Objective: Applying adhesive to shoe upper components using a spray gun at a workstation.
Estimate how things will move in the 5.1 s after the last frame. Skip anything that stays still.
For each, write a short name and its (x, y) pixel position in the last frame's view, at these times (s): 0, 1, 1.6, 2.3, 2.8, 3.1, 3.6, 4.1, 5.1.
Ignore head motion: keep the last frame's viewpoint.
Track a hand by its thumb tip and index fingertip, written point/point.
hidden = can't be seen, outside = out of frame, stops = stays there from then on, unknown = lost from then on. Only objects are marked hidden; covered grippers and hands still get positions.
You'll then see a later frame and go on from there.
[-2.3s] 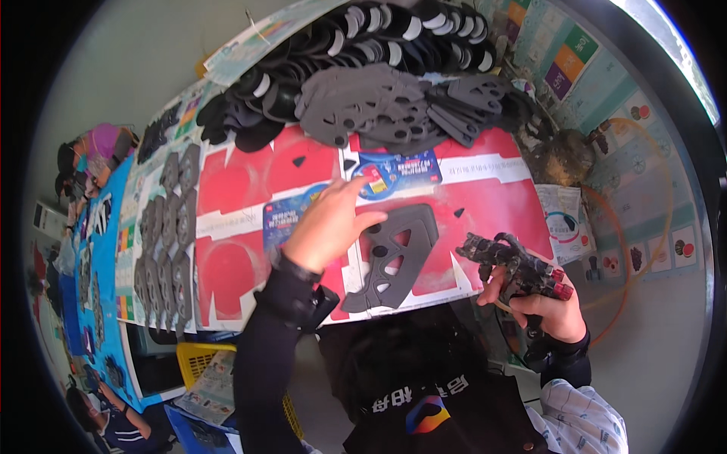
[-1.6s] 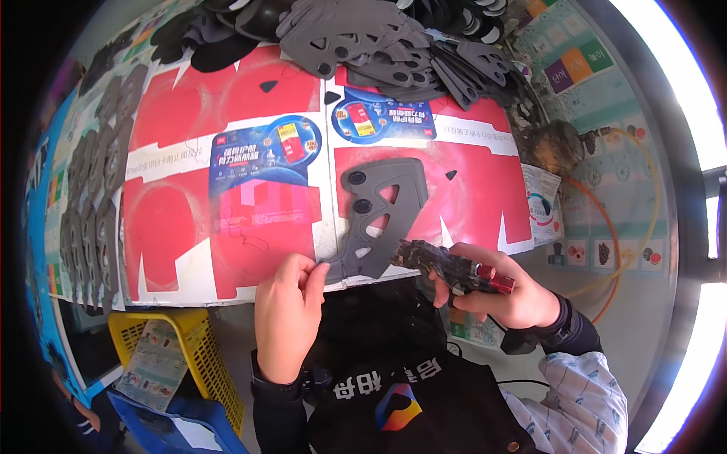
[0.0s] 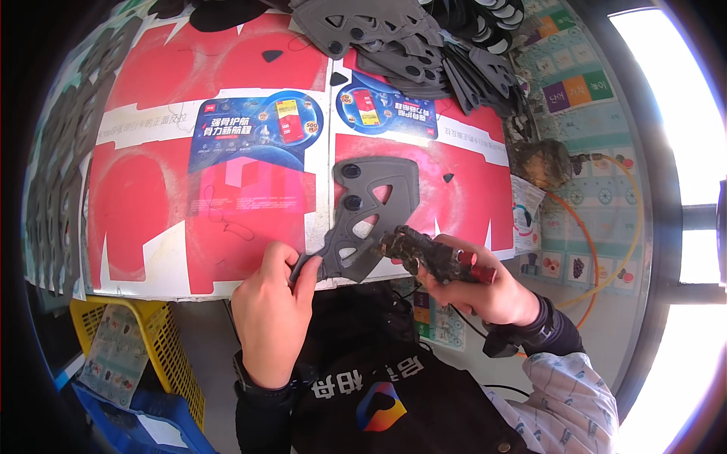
black spray gun with red knobs: (432, 255) (464, 208) (444, 203) (451, 227) (423, 231) (422, 244) (424, 257) (424, 275) (509, 240)
left hand: (311, 262)/(291, 268) (310, 262)/(289, 271) (310, 263)/(290, 269) (311, 261)/(291, 267) (312, 260)/(293, 268) (311, 261)/(291, 269) (316, 262)/(295, 271) (312, 263)/(291, 268) (196, 51)/(183, 58)
right hand: (435, 294)/(420, 250) (458, 247)/(448, 223) (440, 244)/(429, 222) (446, 265)/(436, 245) (424, 272)/(410, 251) (424, 284)/(406, 261) (429, 296)/(410, 270) (435, 320)/(406, 279) (502, 279)/(489, 250)

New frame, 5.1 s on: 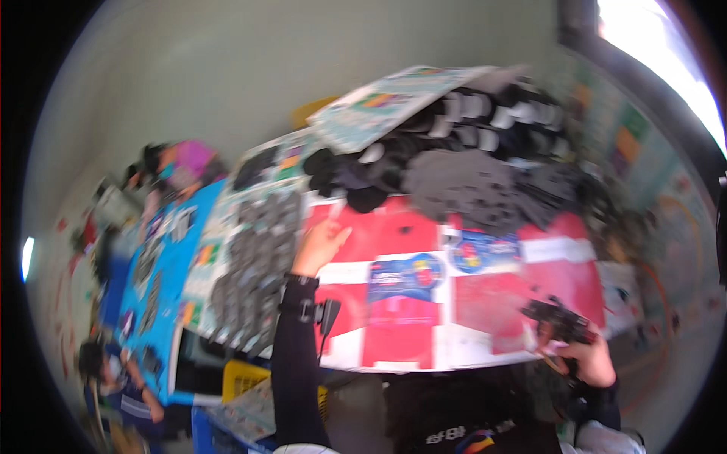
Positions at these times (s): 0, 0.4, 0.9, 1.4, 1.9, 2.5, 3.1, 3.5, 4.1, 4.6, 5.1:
black spray gun with red knobs: (560, 321) (565, 336) (558, 334) (557, 333) (531, 341) (521, 340) (498, 351) (493, 353) (513, 341) (522, 327) (526, 308)
gray shoe upper piece with cutouts: hidden hidden (421, 244) (467, 304) (464, 309) (472, 316) stops
left hand: (349, 231)/(341, 233) (437, 205)/(411, 206) (407, 195)/(414, 191) (440, 360)/(423, 341) (442, 363)/(434, 344) (439, 352)/(446, 343) (432, 346)/(431, 335) stops
right hand: (557, 352)/(546, 333) (559, 364)/(551, 340) (554, 360)/(546, 336) (555, 363)/(543, 337) (533, 370)/(519, 345) (526, 367)/(510, 345) (499, 375)/(490, 361) (493, 377)/(485, 357) (508, 366)/(506, 340) (515, 351)/(511, 333) (524, 333)/(517, 322)

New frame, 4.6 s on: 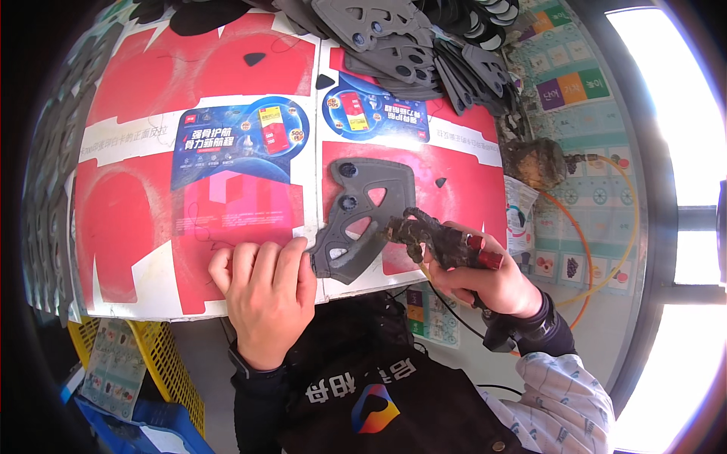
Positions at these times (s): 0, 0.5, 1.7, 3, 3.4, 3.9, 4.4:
black spray gun with red knobs: (443, 242) (455, 217) (433, 212) (417, 249) (420, 255) (397, 268) (476, 232)
gray shoe upper piece with cutouts: (365, 215) (364, 214) hidden hidden (361, 214) (354, 209) (142, 113)
right hand: (435, 278)/(423, 246) (449, 253)/(438, 234) (428, 250)/(420, 233) (416, 289)/(397, 267) (419, 296)/(398, 265) (410, 309)/(388, 269) (492, 277)/(464, 239)

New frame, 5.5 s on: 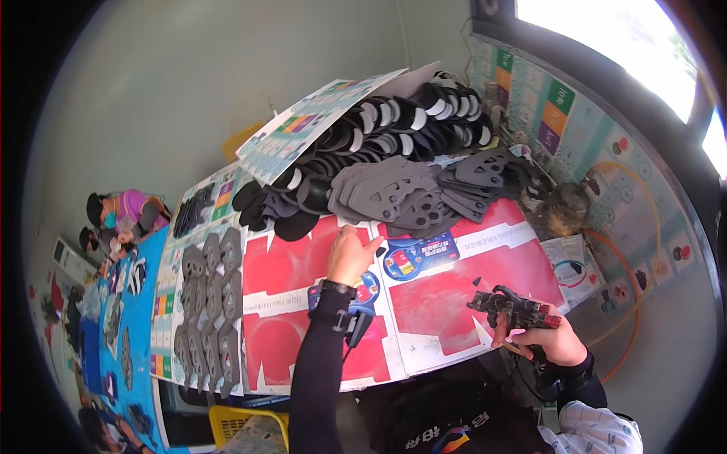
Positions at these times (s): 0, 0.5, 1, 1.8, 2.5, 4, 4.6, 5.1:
black spray gun with red knobs: (513, 310) (537, 314) (522, 303) (486, 289) (451, 346) (463, 318) (467, 297) (455, 294)
gray shoe upper piece with cutouts: hidden (372, 190) (427, 325) (425, 320) (417, 318) stops
left hand: (381, 238)/(356, 231) (345, 200)/(336, 202) (419, 290)/(402, 275) (409, 364)/(400, 353) (383, 349)/(382, 337) stops
right hand: (517, 337)/(503, 321) (538, 343)/(525, 324) (535, 331)/(518, 308) (494, 322)/(474, 297) (451, 369)/(444, 356) (465, 345)/(455, 333) (469, 322)/(462, 314) (458, 318)/(452, 310)

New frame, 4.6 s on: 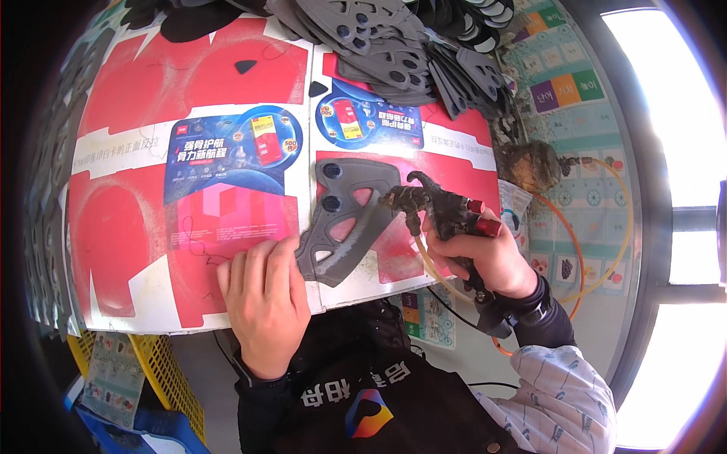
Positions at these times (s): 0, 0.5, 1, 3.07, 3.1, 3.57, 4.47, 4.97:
black spray gun with red knobs: (445, 210) (434, 200) (422, 212) (396, 257) (396, 258) (402, 272) (506, 228) (506, 240)
left hand: (286, 260)/(290, 237) (286, 259)/(290, 240) (287, 259)/(291, 240) (286, 268)/(293, 241) (286, 268)/(294, 242) (284, 264)/(286, 235) (76, 341)/(66, 242) unknown
right hand: (439, 248)/(429, 232) (429, 238)/(419, 222) (419, 251)/(408, 236) (399, 299)/(383, 275) (399, 299)/(382, 276) (413, 313)/(391, 279) (510, 258)/(489, 226) (514, 277)/(488, 239)

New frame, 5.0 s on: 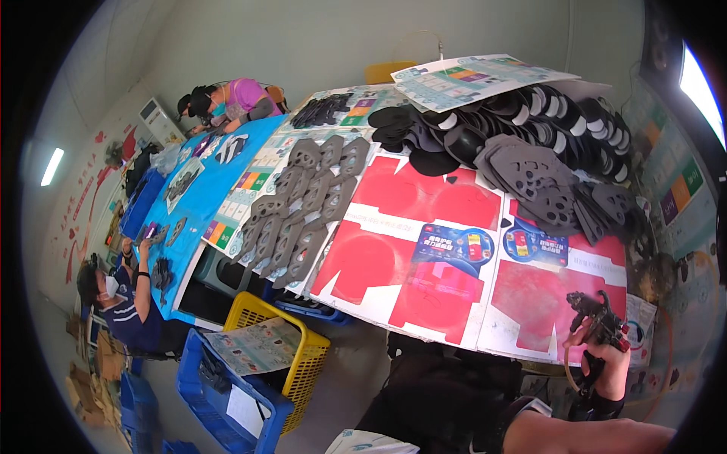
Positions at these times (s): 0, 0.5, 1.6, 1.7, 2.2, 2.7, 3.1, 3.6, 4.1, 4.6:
black spray gun with red knobs: (599, 320) (602, 318) (613, 322) (612, 324) (600, 324) (611, 330) (591, 337) (526, 352) (513, 348) (530, 350)
stack of gray shoe upper pieces: (526, 178) (526, 178) (462, 200) (469, 202) (475, 210) stops
gray shoe upper piece with cutouts: hidden hidden hidden hidden (474, 201) (494, 193) (510, 311) stops
right hand: (599, 347)/(589, 322) (605, 348)/(596, 323) (606, 350)/(601, 328) (603, 351)/(599, 329) (592, 349)/(590, 324) (601, 357)/(598, 332) (582, 366)/(578, 340) (516, 372)/(514, 350) (509, 369)/(505, 356) (521, 374)/(520, 349)

